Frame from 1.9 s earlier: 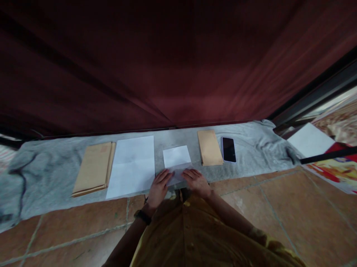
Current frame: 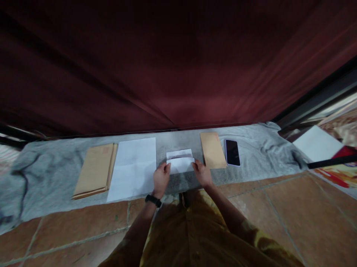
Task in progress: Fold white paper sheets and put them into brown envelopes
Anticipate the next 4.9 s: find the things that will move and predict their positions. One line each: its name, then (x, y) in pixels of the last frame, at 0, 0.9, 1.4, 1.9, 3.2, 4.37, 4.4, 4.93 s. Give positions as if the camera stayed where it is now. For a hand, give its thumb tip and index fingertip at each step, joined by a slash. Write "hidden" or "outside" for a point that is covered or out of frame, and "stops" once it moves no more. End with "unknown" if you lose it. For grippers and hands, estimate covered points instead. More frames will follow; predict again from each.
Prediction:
left hand: (169, 165)/(169, 166) (169, 157)/(167, 160) (167, 159)/(167, 161) (168, 159)/(167, 161) (168, 158)/(168, 160) (168, 158)/(166, 160) (168, 158)/(166, 160) (168, 159)/(167, 156)
right hand: (193, 165)/(194, 165) (191, 156)/(194, 157) (191, 155)/(194, 156) (190, 154)/(194, 157) (191, 154)/(195, 154) stops

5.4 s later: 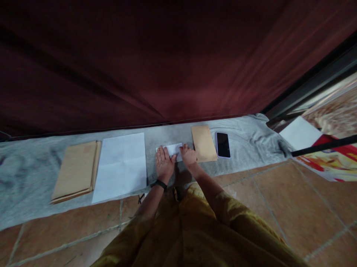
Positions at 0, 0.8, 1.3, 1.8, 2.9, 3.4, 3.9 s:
left hand: (175, 156)/(165, 149) (176, 157)/(167, 148) (169, 159)/(167, 149) (174, 158)/(167, 148) (172, 169)/(169, 157) (177, 174)/(172, 161) (177, 175)/(175, 162)
right hand: (181, 149)/(185, 148) (181, 149)/(186, 148) (168, 159)/(166, 150) (176, 163)/(175, 154) (171, 156)/(170, 147) (173, 156)/(173, 147) (180, 155)/(181, 146)

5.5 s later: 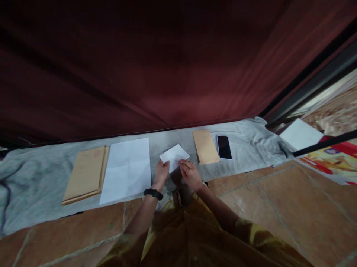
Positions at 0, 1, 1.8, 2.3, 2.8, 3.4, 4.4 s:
left hand: (169, 162)/(170, 158) (176, 171)/(175, 162) (177, 177)/(171, 167) (176, 177)/(171, 167) (177, 177)/(171, 168) (175, 169)/(173, 159) (177, 163)/(172, 154)
right hand: (182, 168)/(176, 165) (180, 162)/(180, 155) (164, 162)/(160, 157) (175, 160)/(175, 152) (175, 163)/(180, 151) (177, 163)/(180, 151) (187, 162)/(187, 153)

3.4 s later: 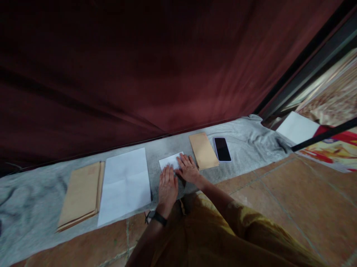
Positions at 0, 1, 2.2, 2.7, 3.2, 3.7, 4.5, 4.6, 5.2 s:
left hand: (175, 178)/(172, 168) (177, 172)/(170, 162) (173, 175)/(165, 166) (172, 187)/(165, 177) (163, 176)/(163, 173) (166, 171)/(166, 174) (167, 171)/(164, 170) (166, 171)/(163, 170) (163, 171)/(161, 164)
right hand: (177, 171)/(178, 159) (186, 169)/(186, 159) (176, 166)/(177, 156) (175, 167)/(177, 156) (175, 168)/(177, 157) (177, 168)/(176, 158) (180, 162)/(178, 162) (181, 163)/(182, 163) (183, 172)/(180, 165)

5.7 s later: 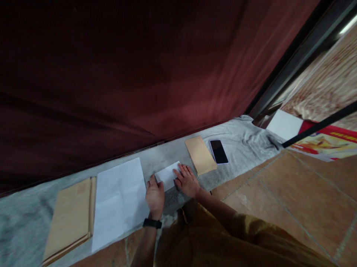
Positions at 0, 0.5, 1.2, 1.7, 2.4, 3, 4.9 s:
left hand: (161, 182)/(155, 175) (176, 186)/(173, 176) (169, 185)/(161, 176) (175, 191)/(174, 181) (170, 192)/(174, 181) (178, 182)/(173, 172) (77, 225)/(40, 239)
right hand: (176, 181)/(174, 171) (180, 175)/(176, 167) (179, 175)/(176, 167) (179, 176)/(177, 167) (183, 175)/(180, 165) (180, 173)/(178, 166) (184, 175)/(184, 174)

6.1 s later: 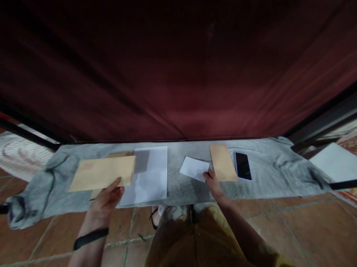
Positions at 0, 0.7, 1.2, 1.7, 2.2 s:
brown envelope with red stamp box: (103, 173) (160, 181) (164, 183) (166, 184) (170, 186)
left hand: (120, 179)/(116, 179) (171, 189)/(167, 187) (177, 193)/(176, 197) (179, 199)/(178, 173) (179, 205)/(182, 175)

